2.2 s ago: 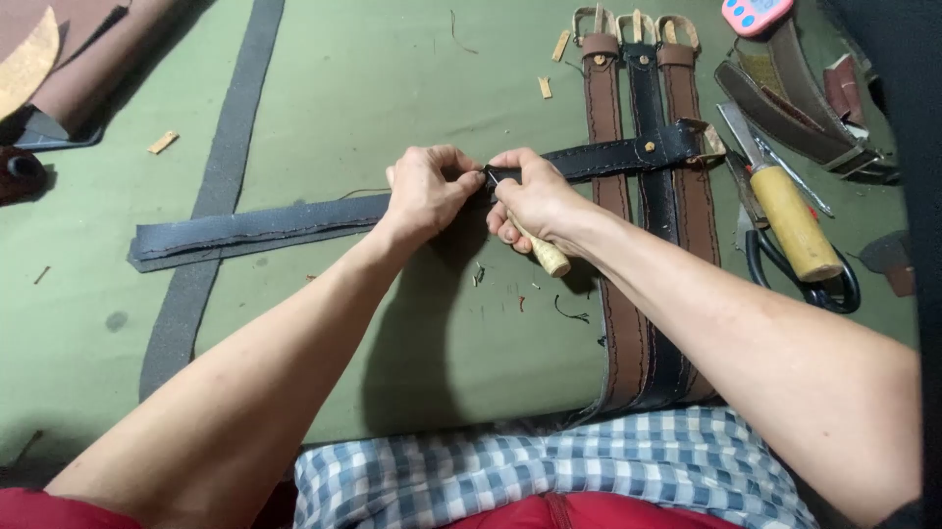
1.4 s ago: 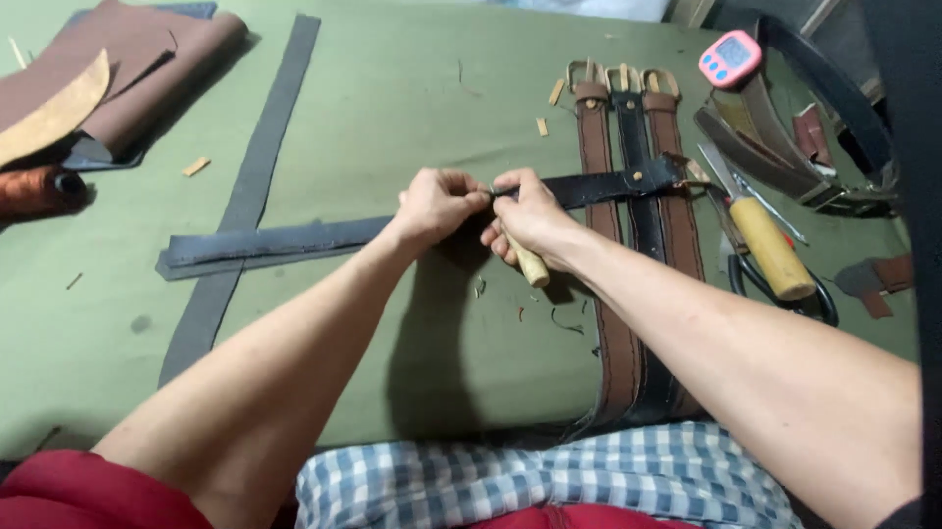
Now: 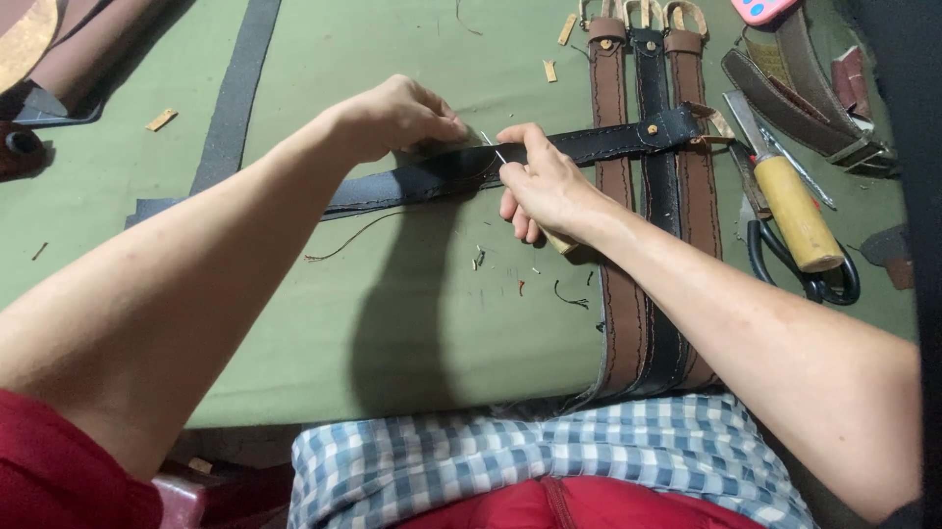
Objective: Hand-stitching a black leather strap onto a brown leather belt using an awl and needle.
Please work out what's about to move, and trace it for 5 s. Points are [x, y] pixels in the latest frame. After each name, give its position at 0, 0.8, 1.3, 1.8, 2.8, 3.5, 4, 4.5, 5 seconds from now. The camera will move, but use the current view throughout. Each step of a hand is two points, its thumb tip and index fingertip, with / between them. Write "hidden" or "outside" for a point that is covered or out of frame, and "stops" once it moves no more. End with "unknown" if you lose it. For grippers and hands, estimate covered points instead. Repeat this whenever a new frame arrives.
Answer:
stitching awl with pale wooden handle: [533, 210] [526, 210] [517, 221] stops
left hand: [468, 133]/[458, 138] [486, 128]/[462, 124] [488, 153]/[480, 154] [475, 136]/[472, 139] [474, 134]/[473, 126] [477, 142]/[470, 142] [475, 142]/[472, 143] [465, 125]/[456, 130] [489, 161]/[483, 151]
right hand: [516, 171]/[501, 140] [515, 170]/[498, 142] [484, 182]/[507, 138] [486, 183]/[498, 147] [493, 186]/[505, 146] [483, 192]/[498, 154] [487, 181]/[504, 148] [489, 177]/[503, 150] [481, 192]/[500, 152]

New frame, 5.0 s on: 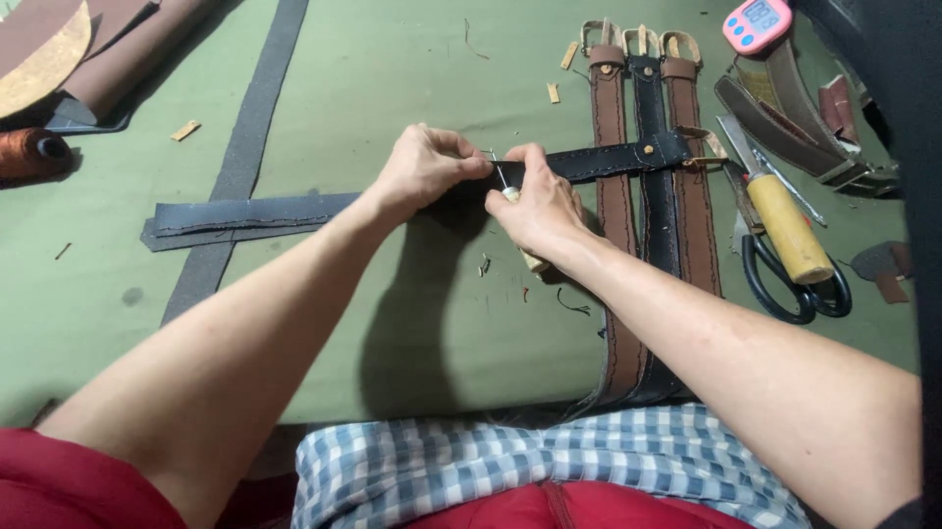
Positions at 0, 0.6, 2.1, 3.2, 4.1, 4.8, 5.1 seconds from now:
stitching awl with pale wooden handle: [523, 229] [527, 236] [539, 186] [536, 195] [542, 201] [550, 206] [545, 199]
right hand: [490, 201]/[507, 164] [503, 195]/[500, 174] [513, 158]/[504, 165] [496, 168]/[511, 168] [504, 166]/[515, 163] [507, 160]/[513, 175] [498, 160]/[508, 176]

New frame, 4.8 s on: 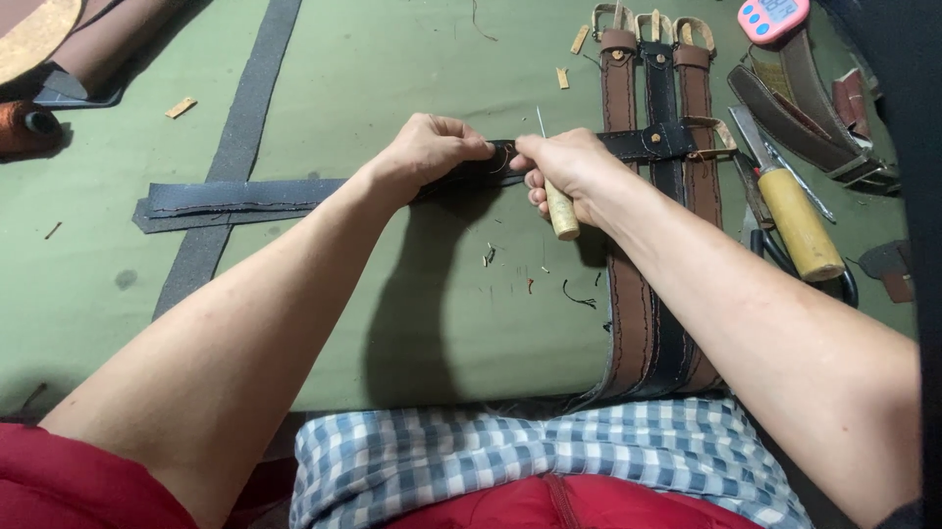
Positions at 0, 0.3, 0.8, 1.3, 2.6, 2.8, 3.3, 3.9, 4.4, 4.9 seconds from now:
left hand: [493, 151]/[488, 154] [496, 154]/[489, 154] [495, 151]/[489, 153] [493, 152]/[489, 156] [495, 153]/[505, 139] [484, 152]/[484, 143] [480, 151]/[478, 155] [492, 156]/[489, 151] [498, 162]/[497, 152] [490, 149]/[488, 155]
right hand: [514, 146]/[520, 163] [505, 146]/[514, 163] [516, 137]/[509, 168] [506, 158]/[519, 152] [507, 152]/[506, 144] [522, 143]/[520, 138] [509, 165]/[510, 165] [497, 155]/[508, 158] [500, 148]/[507, 156] [506, 155]/[513, 160]

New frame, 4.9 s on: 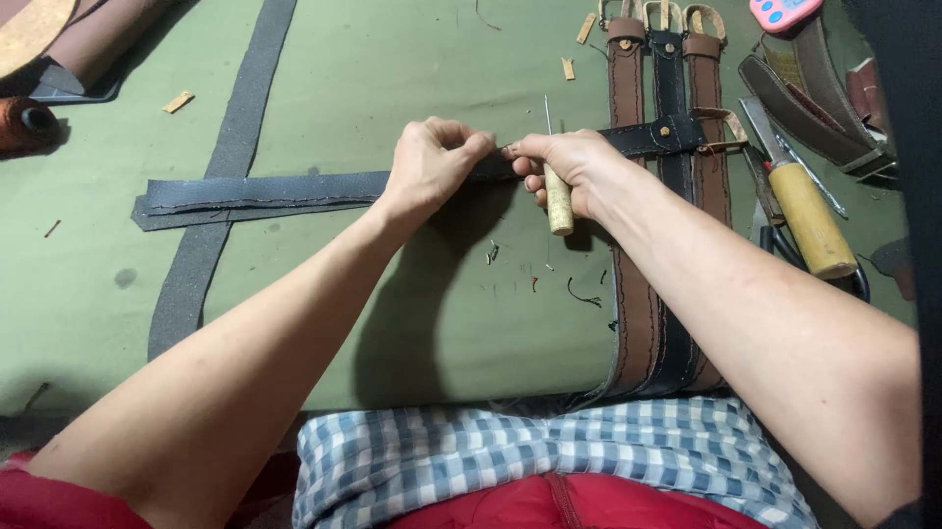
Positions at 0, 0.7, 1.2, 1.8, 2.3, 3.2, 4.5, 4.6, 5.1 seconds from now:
stitching awl with pale wooden handle: [556, 190] [555, 193] [559, 190] [560, 190] [561, 191] [561, 191] [571, 183] [571, 184] [795, 141]
thin brown sewing thread: [499, 150] [511, 152] [432, 151] [451, 185] [444, 184] [475, 136] [476, 139] stops
left hand: [493, 145]/[490, 151] [511, 158]/[498, 151] [326, 132]/[357, 155] [396, 143]/[397, 133] [374, 158]/[346, 165] [469, 159]/[466, 158] [465, 162]/[470, 157] [464, 162]/[470, 158] [460, 165]/[466, 166]
right hand: [508, 151]/[516, 156] [524, 138]/[515, 157] [528, 147]/[510, 161] [532, 135]/[521, 158] [528, 144]/[518, 162] [527, 140]/[521, 156] [517, 155]/[529, 150] [516, 155]/[527, 152] [756, 110]/[758, 111]

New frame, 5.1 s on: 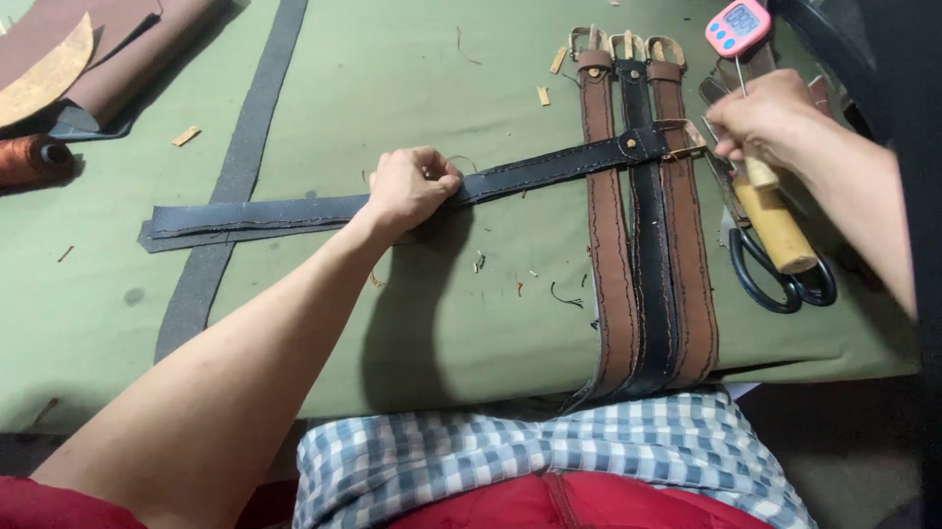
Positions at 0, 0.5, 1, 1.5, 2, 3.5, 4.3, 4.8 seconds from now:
stitching awl with pale wooden handle: [752, 147] [677, 142] [680, 129] [682, 138] [570, 178] [583, 182] stops
black leather belt with gold buckle: [428, 197] [437, 196] [442, 187] [466, 183] [466, 181] [476, 181] stops
thin brown sewing thread: [462, 159] [465, 158] [458, 162] [459, 190] [440, 212] [440, 212] [441, 208] [427, 219]
left hand: [449, 181]/[454, 182] [450, 182]/[456, 182] [457, 210]/[442, 176] [456, 217]/[449, 177] [283, 204]/[275, 173] [498, 163]/[497, 152] [475, 167]/[476, 165] [456, 186]/[458, 183]
right hand: [714, 122]/[717, 122] [631, 176]/[613, 134] [642, 160]/[635, 124] [646, 188]/[635, 121] [511, 175]/[527, 170] [542, 168]/[538, 156] [522, 170]/[529, 164] [534, 154]/[542, 154]

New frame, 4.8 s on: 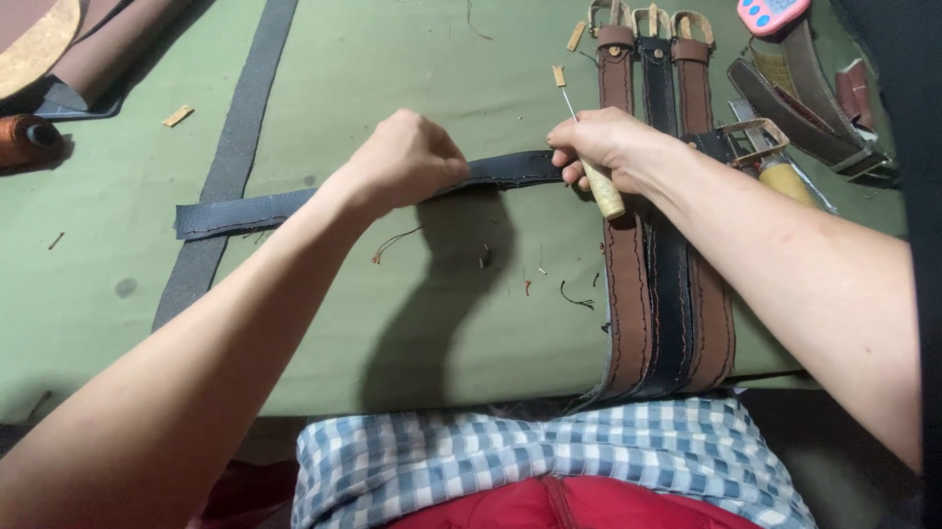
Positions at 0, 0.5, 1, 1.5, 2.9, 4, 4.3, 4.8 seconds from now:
stitching awl with pale wooden handle: [595, 175] [594, 175] [592, 180] [565, 196] [571, 214] stops
thin brown sewing thread: [427, 220] [514, 250] [533, 246] stops
left hand: [461, 177]/[463, 173] [486, 149]/[506, 151] [522, 160]/[517, 160] [516, 157]/[511, 155] [518, 160]/[516, 158] [516, 157]/[516, 151] [515, 160]/[517, 154] [518, 167]/[517, 162]
right hand: [546, 141]/[555, 141] [539, 152]/[540, 146] [543, 154]/[539, 149] [498, 185]/[525, 207] [548, 167]/[543, 146] [546, 170]/[540, 149] stops

